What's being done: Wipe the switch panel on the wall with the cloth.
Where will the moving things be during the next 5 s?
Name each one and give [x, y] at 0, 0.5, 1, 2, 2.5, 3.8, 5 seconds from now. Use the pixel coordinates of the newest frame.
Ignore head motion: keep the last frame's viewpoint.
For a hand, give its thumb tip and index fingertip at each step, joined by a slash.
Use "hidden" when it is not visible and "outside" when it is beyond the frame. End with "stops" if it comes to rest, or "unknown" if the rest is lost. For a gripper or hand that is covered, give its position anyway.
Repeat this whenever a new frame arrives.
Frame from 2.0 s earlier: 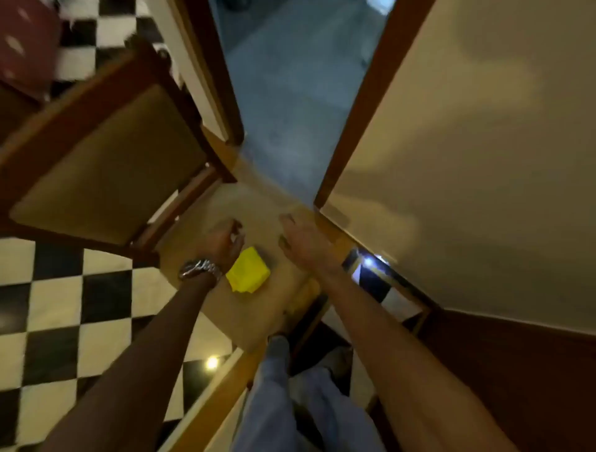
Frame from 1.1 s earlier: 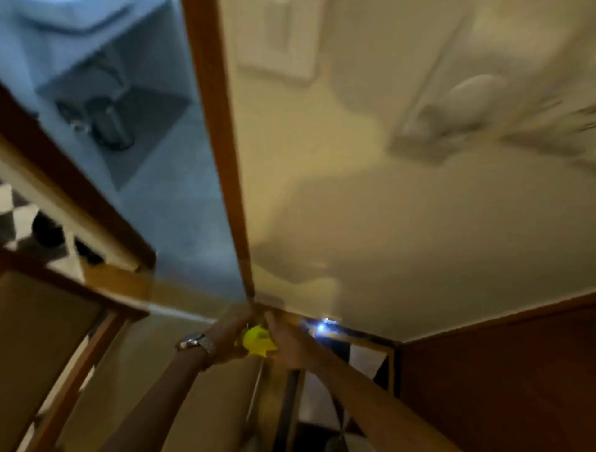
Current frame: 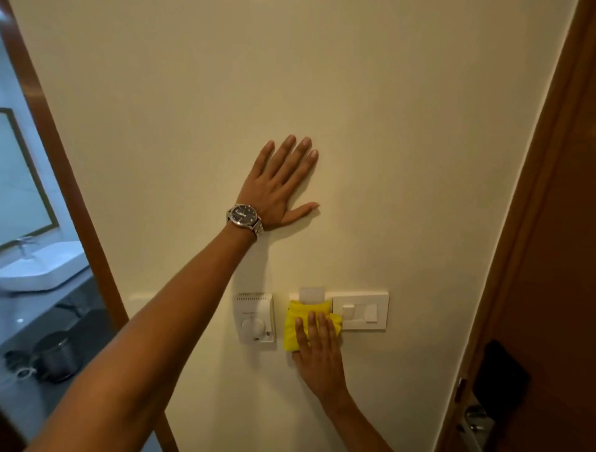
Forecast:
yellow cloth: [309, 322] [305, 327] [301, 318] [301, 328] [305, 330] [303, 341] [294, 334]
right hand: [297, 342]/[305, 318] [282, 347]/[311, 314] [279, 334]/[307, 302] [287, 342]/[312, 312] [289, 343]/[316, 313] [309, 350]/[297, 326] [287, 346]/[289, 319]

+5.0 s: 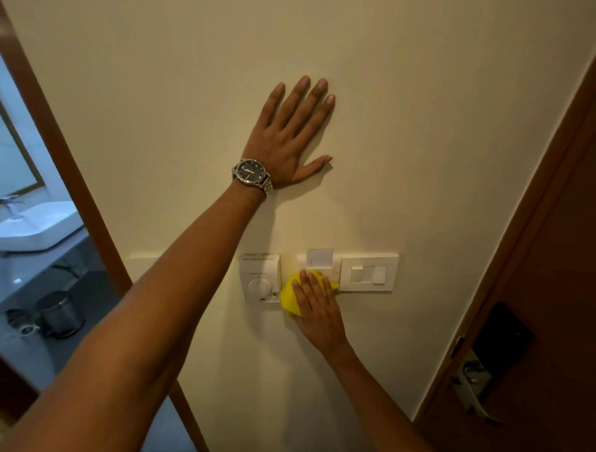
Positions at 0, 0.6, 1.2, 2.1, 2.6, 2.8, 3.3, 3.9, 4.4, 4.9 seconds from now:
yellow cloth: [304, 293] [307, 296] [304, 283] [322, 284] [326, 289] [330, 295] [326, 288] [319, 300] [316, 288] [318, 284]
right hand: [294, 305]/[297, 278] [303, 299]/[303, 280] [291, 293]/[302, 267] [317, 288]/[326, 264] [331, 295]/[338, 269] [330, 309]/[336, 276] [337, 299]/[336, 271] [318, 309]/[329, 288] [287, 301]/[320, 276] [302, 285]/[332, 271]

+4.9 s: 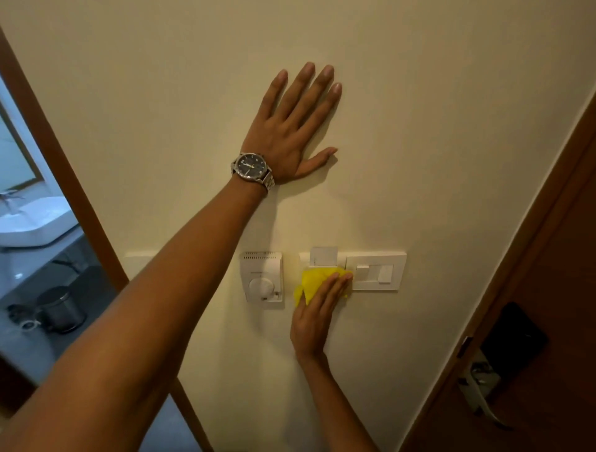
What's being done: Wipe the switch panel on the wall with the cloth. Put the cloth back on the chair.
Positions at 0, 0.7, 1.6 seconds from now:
yellow cloth: [321, 284] [318, 387] outside
left hand: [332, 138]/[326, 79] [292, 381]/[297, 390] outside
right hand: [305, 285]/[336, 271] [317, 380]/[325, 376] outside

